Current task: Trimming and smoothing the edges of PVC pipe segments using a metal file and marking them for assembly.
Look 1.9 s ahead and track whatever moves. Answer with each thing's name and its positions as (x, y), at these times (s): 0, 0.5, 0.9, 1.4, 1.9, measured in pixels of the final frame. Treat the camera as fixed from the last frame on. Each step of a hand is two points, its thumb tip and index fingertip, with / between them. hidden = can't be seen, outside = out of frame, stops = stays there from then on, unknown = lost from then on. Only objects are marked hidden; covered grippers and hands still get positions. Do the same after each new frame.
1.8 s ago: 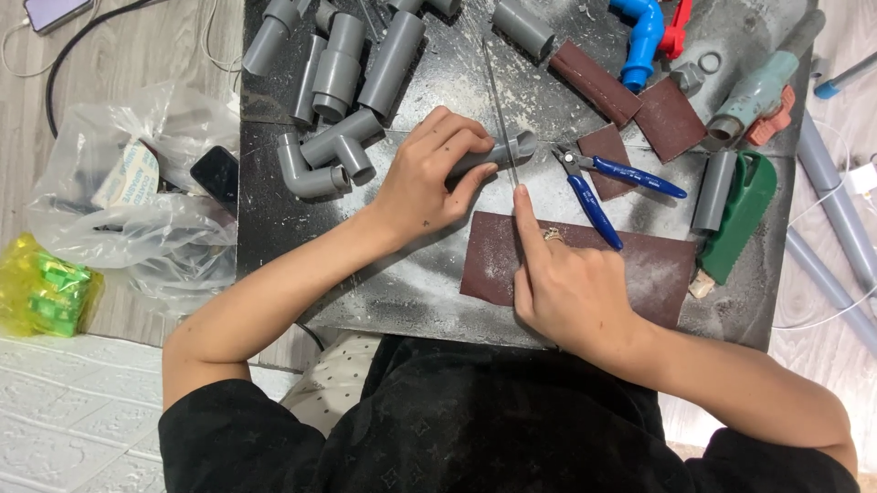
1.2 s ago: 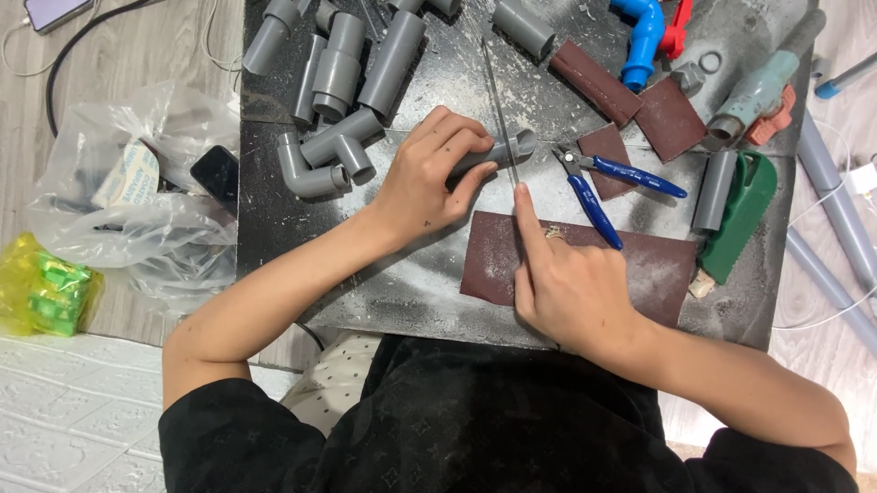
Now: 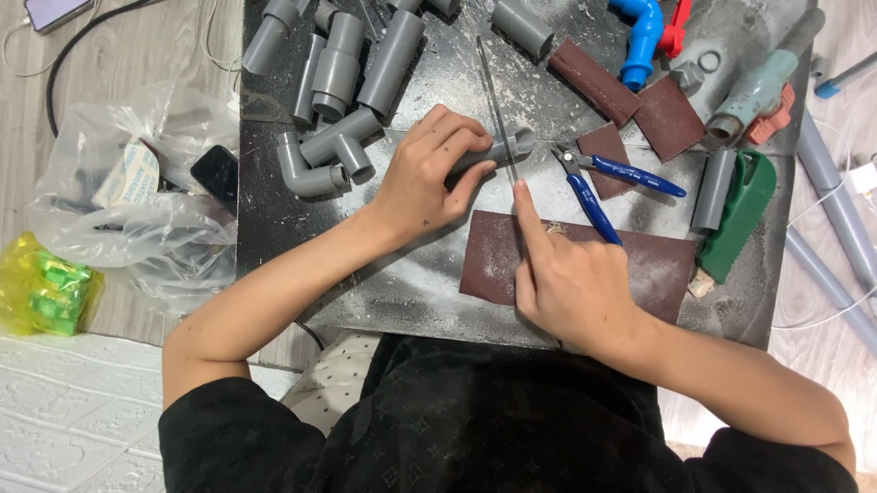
long thin metal file: (511, 162) (508, 162) (587, 125) (592, 122) (583, 126)
left hand: (494, 159)/(486, 148) (493, 155)/(485, 143) (492, 157)/(490, 136) stops
right hand: (529, 259)/(519, 184) (532, 259)/(519, 183) (591, 213)/(599, 131) (595, 209)/(606, 128) (589, 214)/(595, 134)

